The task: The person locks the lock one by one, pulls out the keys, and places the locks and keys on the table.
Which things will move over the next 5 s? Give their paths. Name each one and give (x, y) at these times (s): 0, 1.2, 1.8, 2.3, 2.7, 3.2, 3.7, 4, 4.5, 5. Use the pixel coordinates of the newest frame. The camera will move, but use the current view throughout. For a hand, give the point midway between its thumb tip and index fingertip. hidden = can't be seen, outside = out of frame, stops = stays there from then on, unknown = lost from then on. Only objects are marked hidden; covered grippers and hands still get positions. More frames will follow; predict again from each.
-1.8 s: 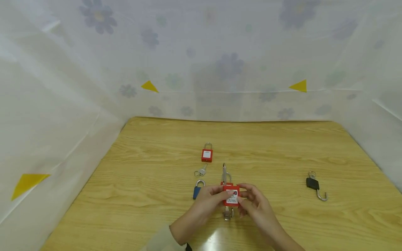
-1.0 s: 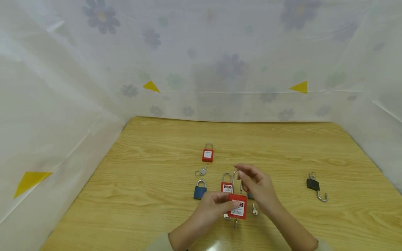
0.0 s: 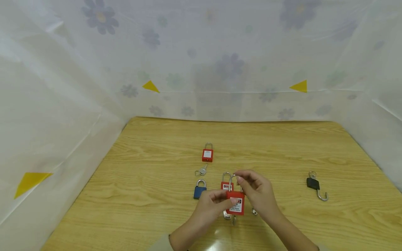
red padlock with printed warning label: (235, 203) (230, 187) (231, 187) (228, 185) (229, 185) (226, 185) (210, 183) (207, 186) (206, 188) hidden
silver key of a red padlock: (234, 220) (232, 202) (233, 202) (231, 203) (231, 203) (229, 206) (234, 179) (232, 163) (226, 164) hidden
left hand: (238, 197) (231, 180) (232, 180) (230, 178) (229, 178) (226, 177) (211, 177) (208, 181) (207, 183) unknown
right hand: (238, 177) (231, 206) (235, 207) (231, 208) (231, 209) (233, 207) (237, 179) (236, 164) (230, 166) unknown

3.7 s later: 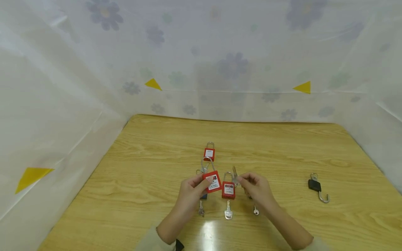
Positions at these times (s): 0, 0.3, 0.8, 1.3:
silver key of a red padlock: (236, 178) (234, 163) (227, 164) hidden
left hand: (213, 176) (210, 181) (208, 183) unknown
right hand: (239, 179) (237, 164) (231, 166) unknown

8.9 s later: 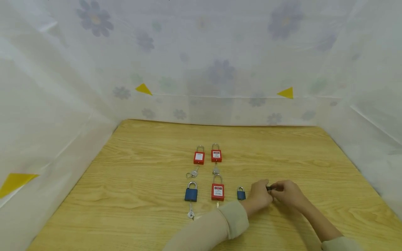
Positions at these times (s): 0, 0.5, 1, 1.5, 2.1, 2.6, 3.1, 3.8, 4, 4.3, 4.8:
black padlock: (269, 188) (278, 196) (271, 197) (256, 197) (249, 198) (246, 198) (246, 198) (244, 198) (244, 198) stops
black padlock's key with ring: hidden hidden hidden hidden (248, 211) (247, 212) (246, 211) (243, 213) (242, 213) stops
right hand: (272, 191) (277, 192) (277, 183) (266, 183) (256, 186) (250, 184) (243, 182) (243, 185) (242, 185) stops

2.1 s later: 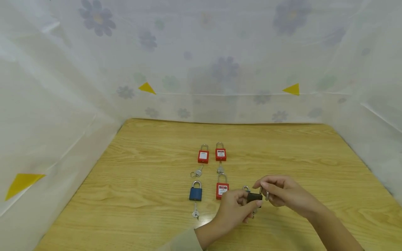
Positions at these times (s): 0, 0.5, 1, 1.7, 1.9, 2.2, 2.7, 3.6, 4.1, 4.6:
black padlock: (254, 198) (252, 198) (252, 198) (250, 199) (249, 199) (246, 198) (246, 198) (236, 185) (237, 188) (227, 175)
black padlock's key with ring: (254, 211) (253, 213) (251, 212) (249, 213) (248, 214) (245, 213) (245, 212) (239, 199) (236, 201) (238, 202)
left hand: (262, 204) (261, 206) (260, 204) (256, 204) (253, 203) (249, 203) (250, 203) (242, 189) (241, 192) (234, 177)
right hand: (261, 186) (255, 184) (248, 182) (248, 186) (247, 185) (244, 186) (244, 185) (243, 200) (239, 203) (240, 207)

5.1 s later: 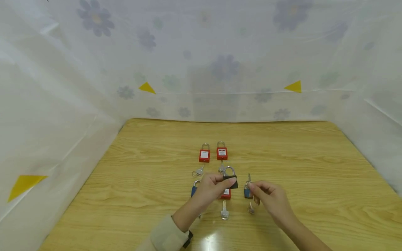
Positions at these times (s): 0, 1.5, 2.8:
black padlock: (231, 182) (223, 185) (242, 174)
black padlock's key with ring: (249, 184) (245, 166) hidden
left hand: (236, 183) (230, 186) (242, 177)
right hand: (250, 188) (250, 171) (247, 170)

